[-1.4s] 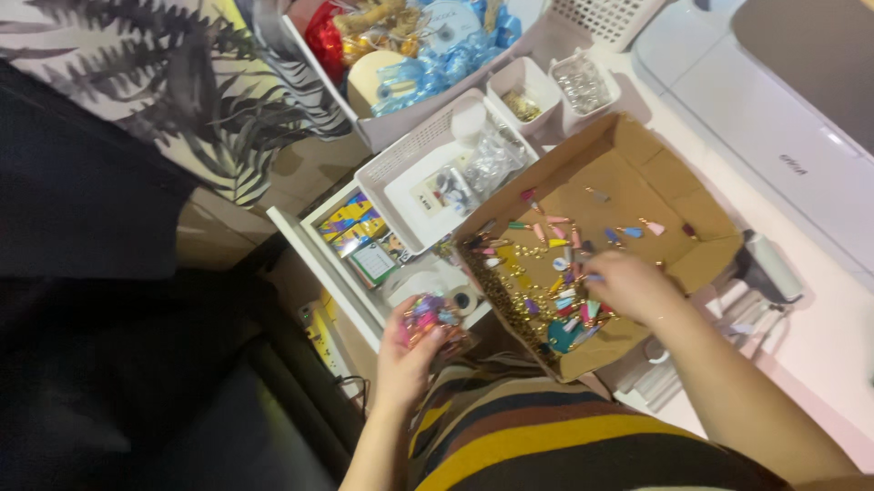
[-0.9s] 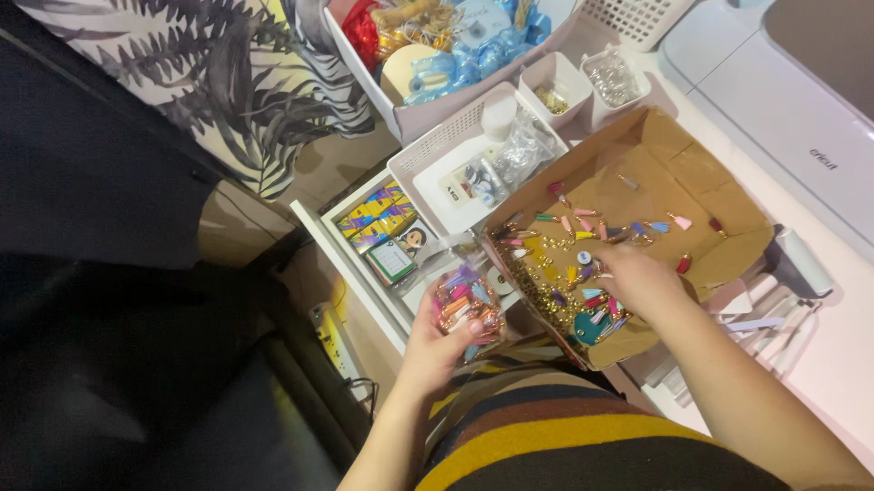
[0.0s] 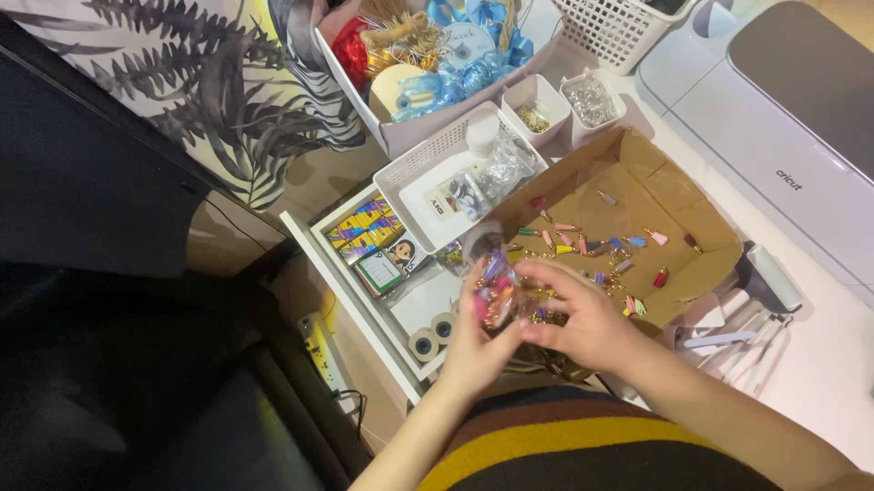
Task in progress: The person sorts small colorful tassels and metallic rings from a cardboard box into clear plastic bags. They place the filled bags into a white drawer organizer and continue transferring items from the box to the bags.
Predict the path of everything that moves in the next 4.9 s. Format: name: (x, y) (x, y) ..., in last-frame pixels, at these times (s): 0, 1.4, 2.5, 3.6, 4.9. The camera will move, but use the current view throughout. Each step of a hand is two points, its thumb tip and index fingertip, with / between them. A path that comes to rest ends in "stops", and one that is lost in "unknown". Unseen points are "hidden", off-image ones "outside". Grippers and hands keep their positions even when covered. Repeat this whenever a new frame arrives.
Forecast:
clear plastic bag of colorful tassels: (494, 289) (395, 310) (402, 328) (434, 319) (526, 283)
left hand: (530, 325)/(482, 260) (418, 331)/(394, 299) (432, 353)/(407, 320) (459, 349)/(431, 308) (551, 309)/(542, 249)
right hand: (521, 337)/(520, 271) (597, 259)/(588, 237) (499, 251)/(508, 252) (521, 273)/(511, 264) (547, 296)/(526, 282)

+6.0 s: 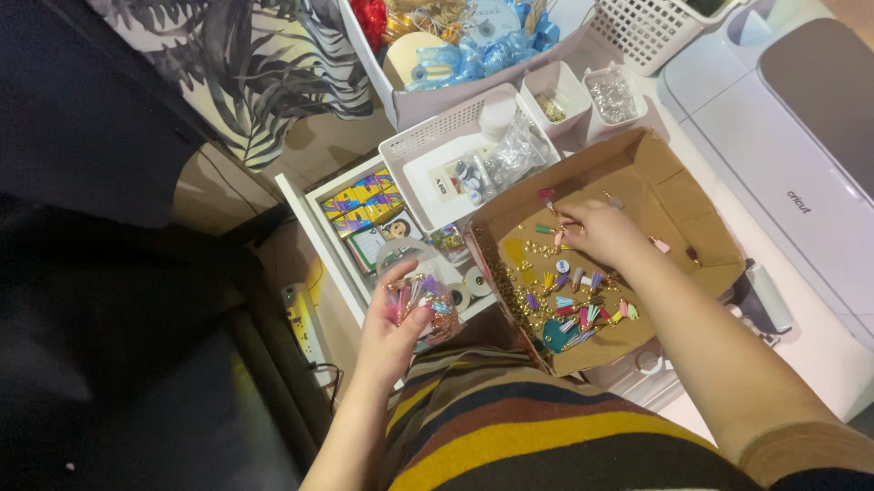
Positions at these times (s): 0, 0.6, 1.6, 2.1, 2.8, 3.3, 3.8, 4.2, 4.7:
clear plastic bag of colorful tassels: (422, 300) (436, 311) (570, 270) (512, 256) (400, 291) (415, 299) (427, 311) (428, 317) (400, 316)
bunch of pink tassels: (563, 226) (612, 205) (586, 256) (524, 232) hidden hidden hidden hidden hidden
left hand: (430, 311)/(414, 264) (452, 328)/(431, 278) (583, 303)/(568, 238) (529, 278)/(514, 222) (420, 312)/(395, 266) (437, 321)/(411, 271) (448, 333)/(423, 283) (454, 342)/(427, 288) (427, 337)/(396, 287)
right hand: (561, 239)/(557, 211) (608, 221)/(601, 204) (620, 263)/(606, 231) (568, 276)/(560, 230) (655, 200)/(651, 192) (608, 290)/(585, 281) (588, 331)/(582, 317) (601, 319)/(585, 307) (589, 327)/(584, 319)

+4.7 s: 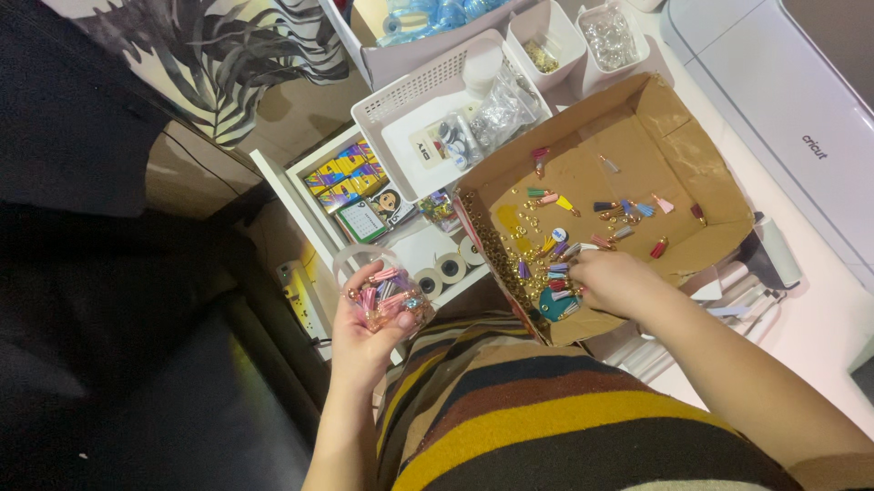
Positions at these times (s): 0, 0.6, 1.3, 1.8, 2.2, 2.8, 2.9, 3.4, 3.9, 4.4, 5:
clear plastic bag of colorful tassels: (385, 299) (402, 297) (485, 283) (542, 268) (536, 262) (535, 263) (540, 262) (533, 302) (547, 306) (463, 306) (475, 290)
empty clear plastic bag: hidden hidden hidden hidden hidden hidden hidden hidden (651, 191) (619, 197) (663, 218)
bunch of red, mint and blue tassels: (571, 282) (563, 283) (596, 239) (569, 240) (539, 242) hidden hidden hidden hidden hidden hidden
left hand: (415, 320)/(379, 267) (429, 322)/(398, 268) (506, 318)/(488, 251) (556, 306)/(540, 238) (557, 304)/(544, 233) (556, 295)/(564, 232) (555, 286)/(562, 224) (551, 330)/(554, 287) (554, 315)/(560, 283) (456, 290)/(463, 287) (479, 280)/(475, 249)
right hand: (587, 294)/(582, 286) (564, 294)/(552, 266) (604, 247)/(591, 235) (592, 250)/(565, 235) (582, 237)/(564, 207) (567, 294)/(547, 288) (577, 292)/(567, 252) (545, 349)/(518, 320) (572, 323)/(567, 295) (619, 208)/(624, 190) (670, 205)/(660, 165)

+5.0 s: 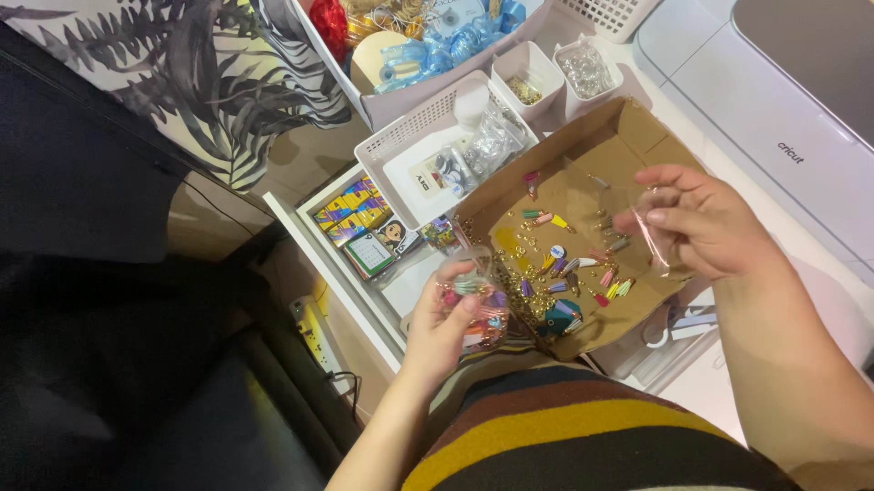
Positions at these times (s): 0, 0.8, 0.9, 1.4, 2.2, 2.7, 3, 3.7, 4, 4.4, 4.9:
clear plastic bag of colorful tassels: (475, 308) (515, 287) (522, 278) (622, 291) (698, 252) (663, 303) (666, 290) (640, 298) (641, 280) (624, 260) (647, 251)
empty clear plastic bag: (645, 229) (518, 229) (503, 210) (518, 222) (583, 215) (622, 250) (624, 258) (604, 263) (569, 251) hidden hidden
left hand: (478, 298)/(473, 270) (529, 300)/(525, 246) (530, 300)/(514, 237) (504, 263)/(448, 197) (567, 259)/(544, 250) (597, 268)/(585, 276) (589, 256)/(577, 260) (575, 261)/(583, 236) (528, 262)/(548, 219) (613, 284)/(602, 244) (621, 299)/(604, 260)
right hand: (652, 217)/(638, 181) (605, 284)/(624, 248) (537, 338)/(563, 258) (616, 314)/(627, 286) (701, 279)/(697, 241) (677, 334)/(663, 281) (676, 300)/(658, 262) (655, 291)/(615, 260) (658, 297)/(655, 227) (601, 299)/(627, 226) (653, 273)/(681, 222)

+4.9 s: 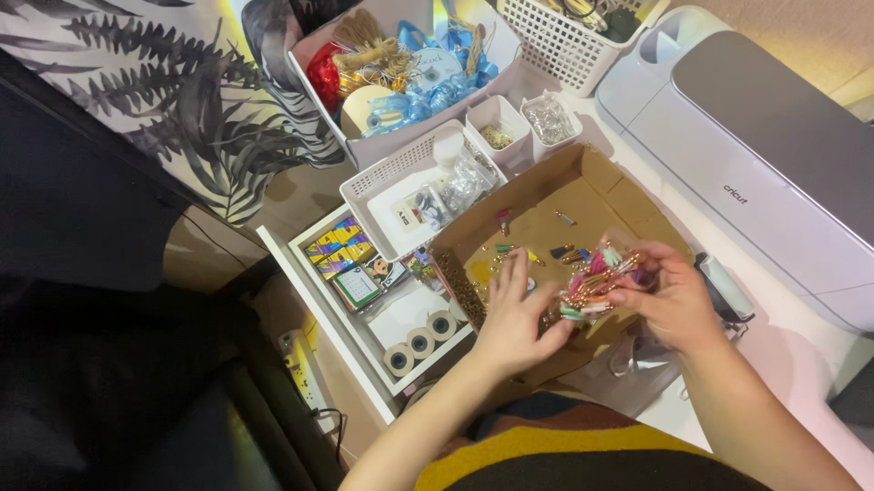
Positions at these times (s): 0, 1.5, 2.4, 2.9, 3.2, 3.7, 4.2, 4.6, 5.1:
clear plastic bag of colorful tassels: (605, 281) (397, 327) (428, 333) (435, 316) (431, 309) (452, 311) (445, 302) (429, 299) (414, 248)
left hand: (575, 322)/(563, 287) (414, 336)/(395, 290) (411, 310)/(412, 298) (432, 305)/(416, 291) (414, 288)/(404, 307) (430, 293)/(411, 263) (455, 346)/(436, 275) (426, 303)/(419, 278) (412, 248)/(383, 233)
right hand: (611, 301)/(634, 254) (400, 318)/(411, 305) (462, 315)/(446, 292) (455, 268)/(437, 278) (452, 259)/(434, 271) (475, 255)/(469, 248) (462, 249)/(453, 232) (445, 263)/(437, 256) (420, 253)/(429, 226)

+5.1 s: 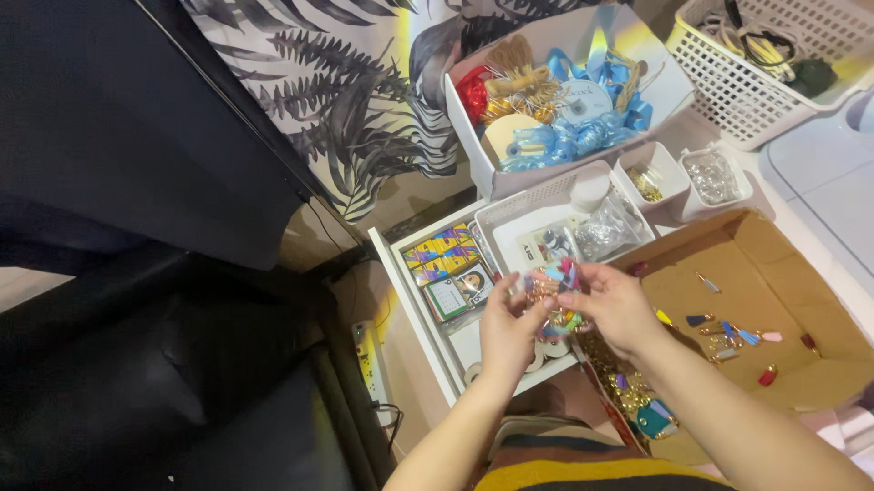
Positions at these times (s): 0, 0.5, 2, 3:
clear plastic bag of colorful tassels: (553, 296) (512, 242) (525, 243) (525, 243)
empty clear plastic bag: hidden hidden (677, 350) (709, 398)
left hand: (561, 301)/(521, 273) (510, 279)/(490, 259) (545, 348)/(545, 331) (698, 386)/(660, 326)
right hand: (556, 301)/(565, 272) (501, 238)/(515, 224) (667, 345)/(669, 345) (725, 413)/(709, 379)

